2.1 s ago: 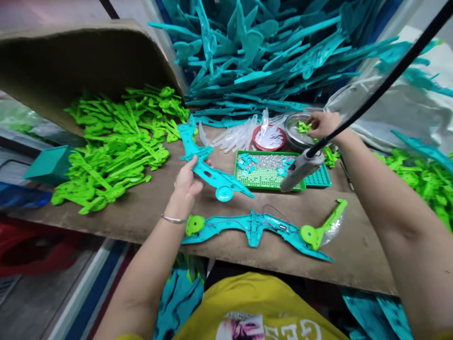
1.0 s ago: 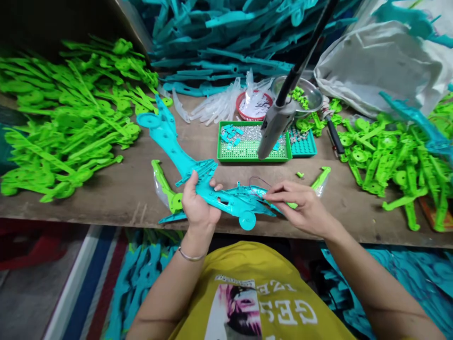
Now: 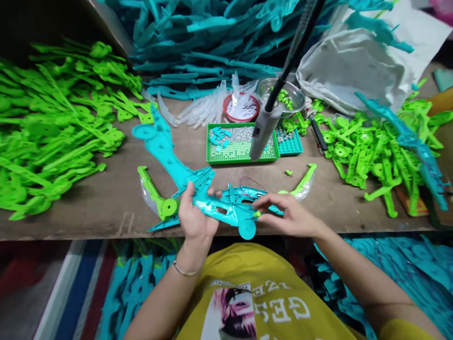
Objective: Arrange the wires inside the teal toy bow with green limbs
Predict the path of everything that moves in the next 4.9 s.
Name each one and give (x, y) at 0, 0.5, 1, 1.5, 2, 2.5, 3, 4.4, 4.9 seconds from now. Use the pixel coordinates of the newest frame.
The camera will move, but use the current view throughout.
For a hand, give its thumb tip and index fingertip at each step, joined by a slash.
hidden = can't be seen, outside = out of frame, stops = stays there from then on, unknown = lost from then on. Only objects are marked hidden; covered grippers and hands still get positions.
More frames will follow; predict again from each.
teal bow cover shell: (195, 185) (224, 215) (230, 226) (232, 220) (234, 221) (145, 186) (173, 155) (183, 152) (183, 152)
small green peg: (257, 214) (270, 253) (278, 257) (272, 260) (272, 264) (172, 185) (113, 138) (137, 135) (137, 135)
small green peg: hidden (279, 178) (206, 169) (202, 172) (205, 175) (225, 179) (225, 141) stops
thin red and black wires: (249, 182) (249, 182) (249, 182) (249, 182) (249, 182) (249, 182) (249, 182) (250, 193) (245, 198)
left hand: (189, 177)/(200, 182) (220, 216)/(218, 198) (225, 215)/(226, 208) (228, 216)/(231, 213) (233, 218)/(240, 221) (114, 167)/(114, 170) (153, 148)/(150, 148) (243, 182)/(246, 171) (234, 193)/(249, 187)
right hand: (262, 209)/(257, 203) (280, 177)/(272, 172) (208, 171)/(201, 170) (206, 174)/(197, 175) (206, 176)/(198, 177) (275, 162)/(272, 154) (284, 174)/(281, 170) (256, 202)/(255, 200) (249, 210)/(248, 208)

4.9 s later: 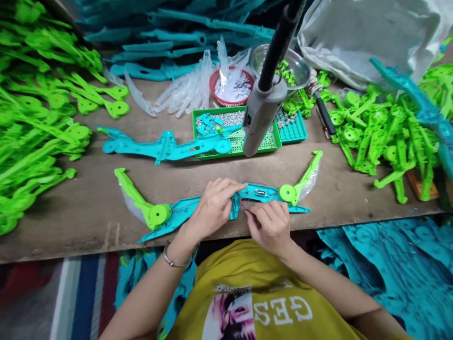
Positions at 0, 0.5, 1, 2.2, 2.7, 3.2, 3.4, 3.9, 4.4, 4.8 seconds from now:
thin red and black wires: (244, 199) (244, 201) (244, 203) (238, 194) (236, 197) (239, 191) (239, 188) (236, 188) (237, 187) (235, 183)
left hand: (231, 194)/(248, 186) (236, 196)/(244, 195) (235, 199)/(247, 183) (237, 204)/(237, 195) (238, 207)/(236, 192) (232, 201)/(240, 183) (231, 197)/(238, 179) (236, 192)/(234, 173) (237, 191)/(234, 170) (236, 191)/(235, 169)
right hand: (249, 212)/(248, 210) (251, 214)/(249, 210) (250, 206)/(247, 193) (246, 191)/(248, 181) (239, 199)/(245, 181) (249, 200)/(246, 177) (250, 196)/(246, 175) (247, 184)/(246, 173) (244, 185)/(245, 173) (247, 183)/(239, 174)

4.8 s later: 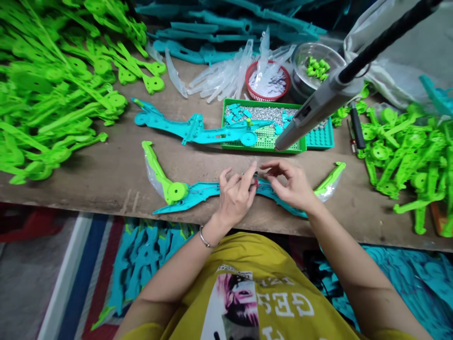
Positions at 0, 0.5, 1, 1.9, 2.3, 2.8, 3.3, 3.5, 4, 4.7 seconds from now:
thin red and black wires: (258, 176) (261, 179) (260, 182) (259, 182) (253, 183) stops
left hand: (253, 184)/(258, 163) (252, 183)/(259, 167) (252, 185)/(255, 187) (256, 209)/(260, 188) (252, 213)/(257, 190) stops
right hand: (266, 178)/(260, 168) (270, 182)/(258, 179) (265, 183)/(263, 185) (267, 183)/(260, 182) (257, 182)/(255, 183) (256, 182)/(254, 183) (257, 178)/(256, 180) (252, 176)/(257, 176) (253, 180)/(256, 181) (259, 184)/(255, 186)

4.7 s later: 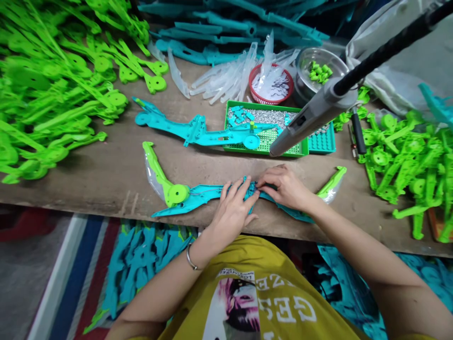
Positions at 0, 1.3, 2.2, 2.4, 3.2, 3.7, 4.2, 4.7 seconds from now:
thin red and black wires: (256, 187) (264, 187) (270, 186) (271, 186) (272, 188) (270, 187) (264, 185) (257, 186)
left hand: (252, 216)/(259, 193) (253, 210)/(260, 191) (256, 211)/(260, 192) (255, 211)/(263, 191) (255, 210)/(265, 192) (259, 211)/(265, 191) (257, 210)/(261, 193) (261, 214)/(264, 196)
right hand: (261, 187)/(257, 189) (303, 183)/(295, 177) (287, 189)/(283, 185) (288, 191)/(286, 189) (288, 202)/(284, 199) (295, 196)/(290, 190) (273, 195)/(265, 184) (267, 193)/(259, 187)

